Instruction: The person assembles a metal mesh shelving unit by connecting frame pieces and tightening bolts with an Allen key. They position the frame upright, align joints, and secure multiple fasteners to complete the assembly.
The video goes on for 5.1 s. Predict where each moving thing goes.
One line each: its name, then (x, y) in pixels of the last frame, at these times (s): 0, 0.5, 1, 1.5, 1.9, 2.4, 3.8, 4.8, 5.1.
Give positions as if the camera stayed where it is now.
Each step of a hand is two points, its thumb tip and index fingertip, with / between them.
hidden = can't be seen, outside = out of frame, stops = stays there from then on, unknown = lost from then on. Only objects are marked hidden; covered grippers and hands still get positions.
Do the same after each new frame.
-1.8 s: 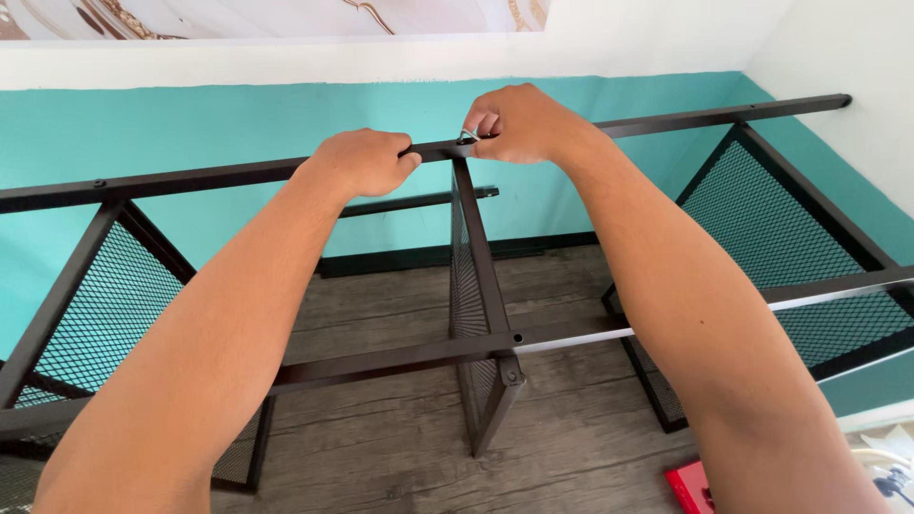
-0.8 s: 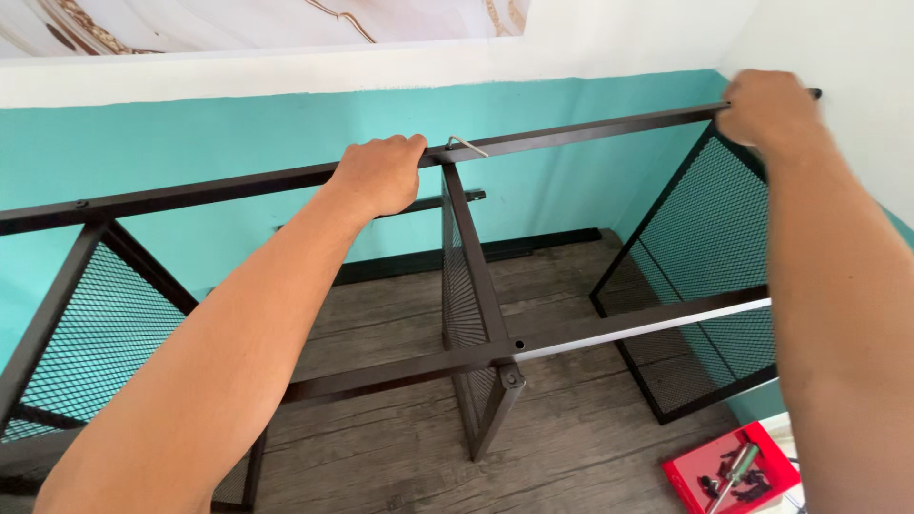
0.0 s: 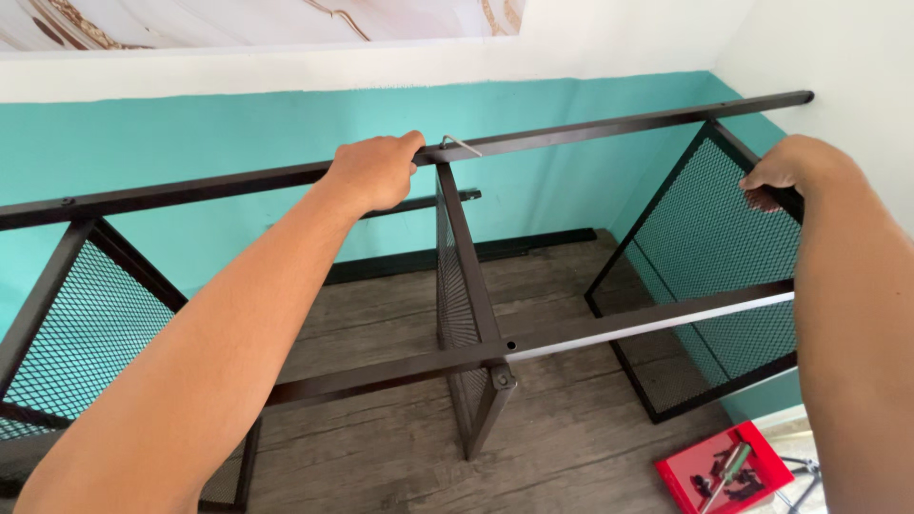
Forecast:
black mesh shelf panel: (707, 264) (700, 247) (686, 238) (733, 214) stops
left hand: (406, 169)/(412, 155) (408, 169)/(418, 153) (434, 170)/(431, 138) (433, 179)/(429, 146) (431, 176)/(424, 143) (433, 174)/(427, 140) (433, 176)/(429, 144) (439, 178)/(426, 151) (442, 175)/(411, 156)
right hand: (747, 187)/(762, 200) (743, 172)/(763, 180) (729, 168)/(746, 173) (758, 127)/(777, 134) outside (441, 476)/(489, 390) (466, 435)/(469, 397) (500, 105)/(495, 110) (469, 144)/(463, 143)

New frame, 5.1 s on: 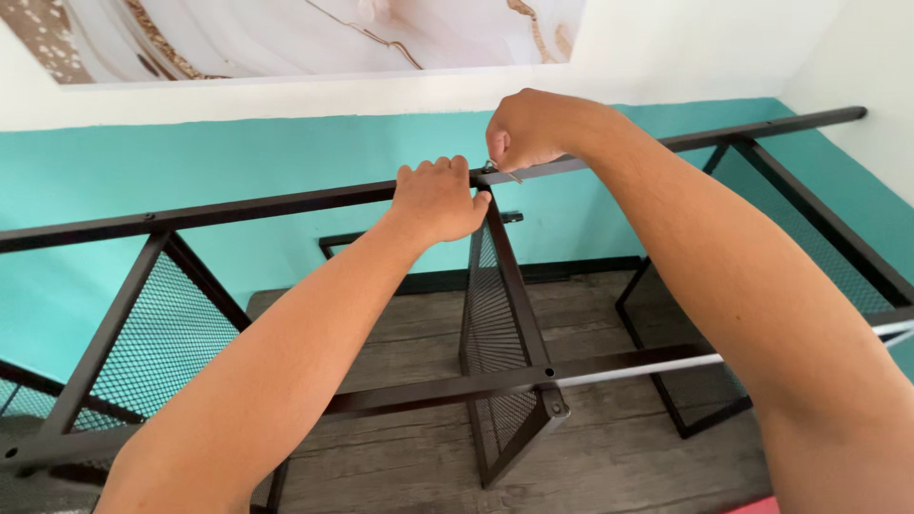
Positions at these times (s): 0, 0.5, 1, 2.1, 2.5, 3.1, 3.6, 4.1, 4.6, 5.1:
silver Allen key: (504, 171) (488, 159) (487, 164) hidden hidden (495, 153) (484, 160) (453, 159) (466, 172) hidden
left hand: (484, 196)/(455, 177) (477, 202)/(450, 184) (449, 181)/(441, 196) (432, 174)/(418, 198) (432, 175)/(425, 194) stops
right hand: (513, 168)/(507, 166) (502, 156)/(493, 158) (488, 154)/(485, 156) (450, 167)/(486, 168) (489, 187)/(499, 179) (527, 146)/(505, 148) (477, 145)/(473, 143) (472, 154)/(451, 154) (482, 170)/(464, 173) (460, 179)/(491, 154)

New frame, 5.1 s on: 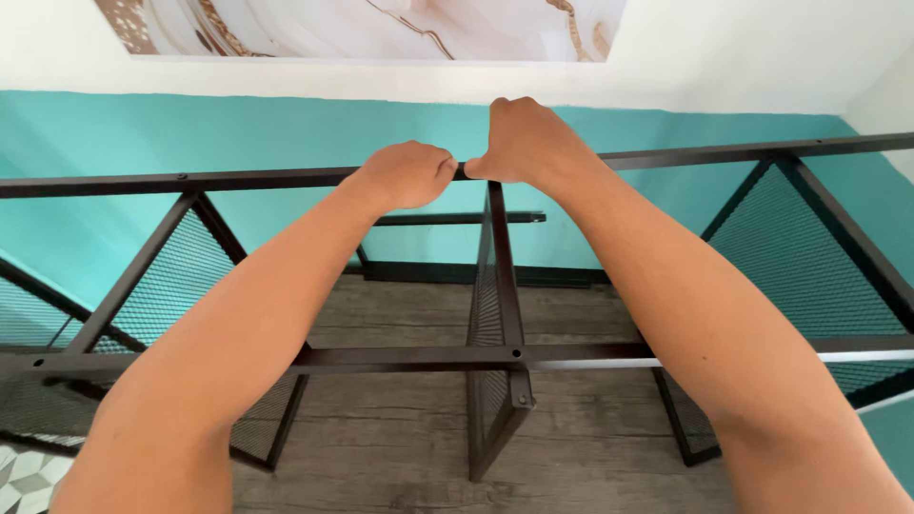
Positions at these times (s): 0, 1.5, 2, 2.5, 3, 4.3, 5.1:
silver Allen key: hidden (480, 140) (474, 161) (495, 156) (514, 152) (469, 151) (508, 157)
right hand: (477, 173)/(510, 152) (496, 142)/(475, 125) (494, 158)/(471, 157) (478, 176)/(495, 172) (552, 157)/(532, 148) (490, 153)/(469, 149) (520, 179)/(519, 155)

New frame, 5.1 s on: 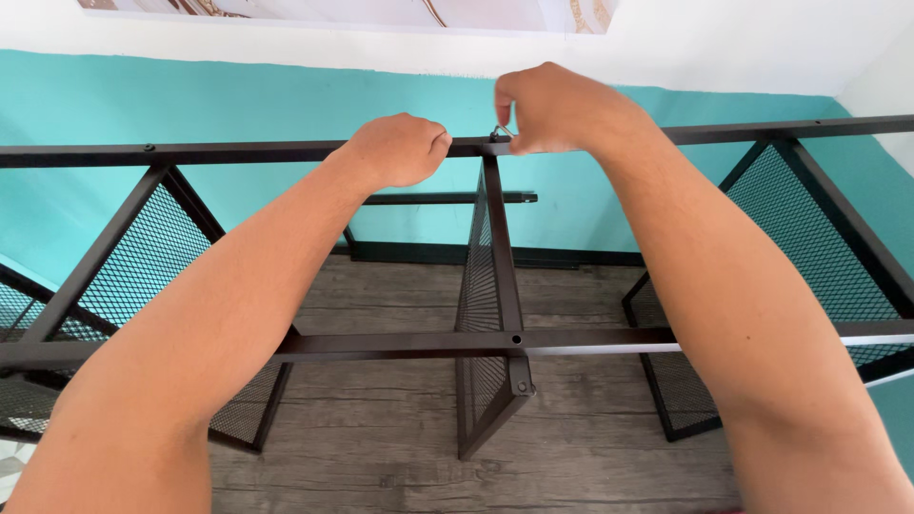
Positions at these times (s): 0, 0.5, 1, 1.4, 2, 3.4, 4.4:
silver Allen key: (504, 130) (507, 123) (485, 124) (466, 124) hidden (476, 111) (499, 126)
right hand: (515, 154)/(515, 127) (529, 113)/(523, 111) (493, 111)/(478, 104) (492, 121)/(461, 118) (493, 156)/(496, 145) (493, 116)/(473, 102) (508, 149)/(504, 133)

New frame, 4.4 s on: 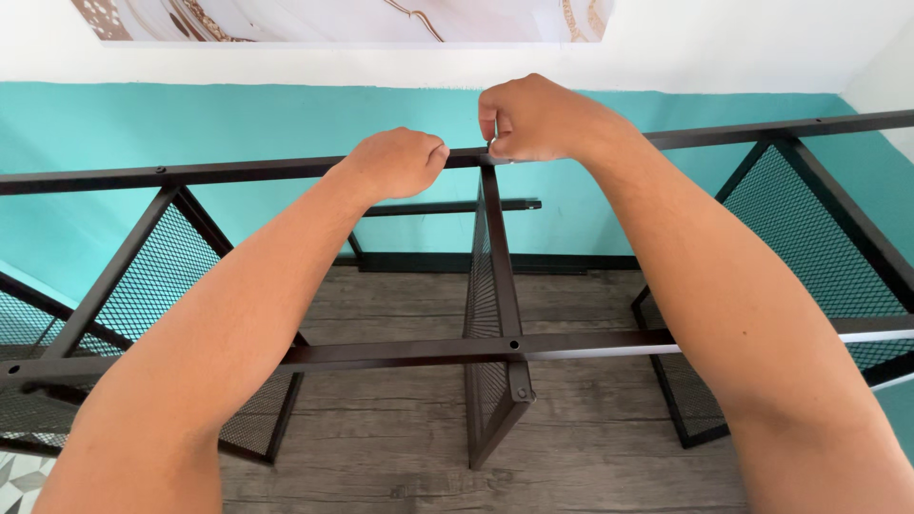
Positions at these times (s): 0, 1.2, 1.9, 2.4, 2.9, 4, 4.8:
silver Allen key: (496, 133) (497, 135) (495, 133) (491, 118) (444, 146) hidden hidden
right hand: (505, 155)/(500, 139) (536, 128)/(529, 134) (521, 125)/(508, 130) (487, 128)/(470, 118) (457, 141)/(441, 128) (500, 123)/(484, 120) (498, 138)/(483, 149)

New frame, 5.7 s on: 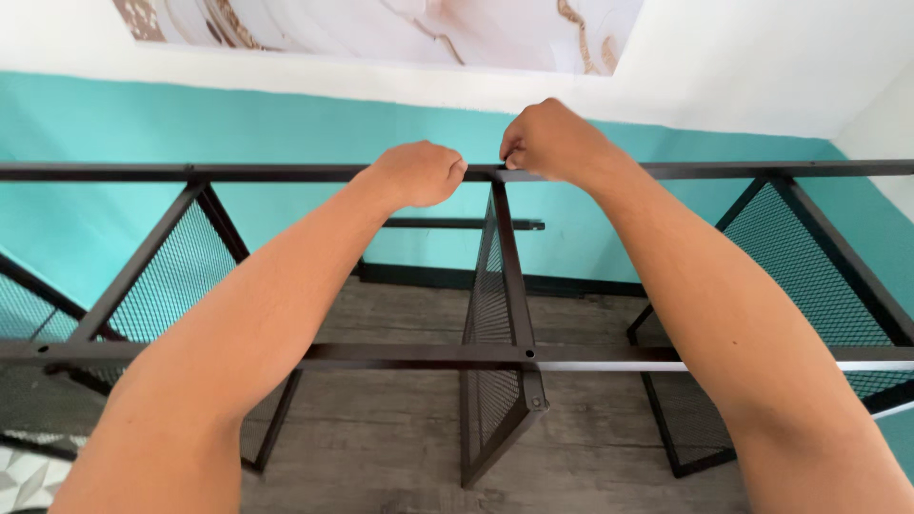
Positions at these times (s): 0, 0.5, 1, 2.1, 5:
black bolt: (507, 164) (509, 148) (512, 131) (511, 140) hidden
left hand: (457, 163)/(445, 180) (525, 214)/(488, 147) (525, 217)/(484, 165) (515, 208)/(489, 159) unknown
right hand: (516, 161)/(508, 158) (514, 170)/(506, 162) (526, 123)/(518, 125) (529, 129)/(519, 128) outside

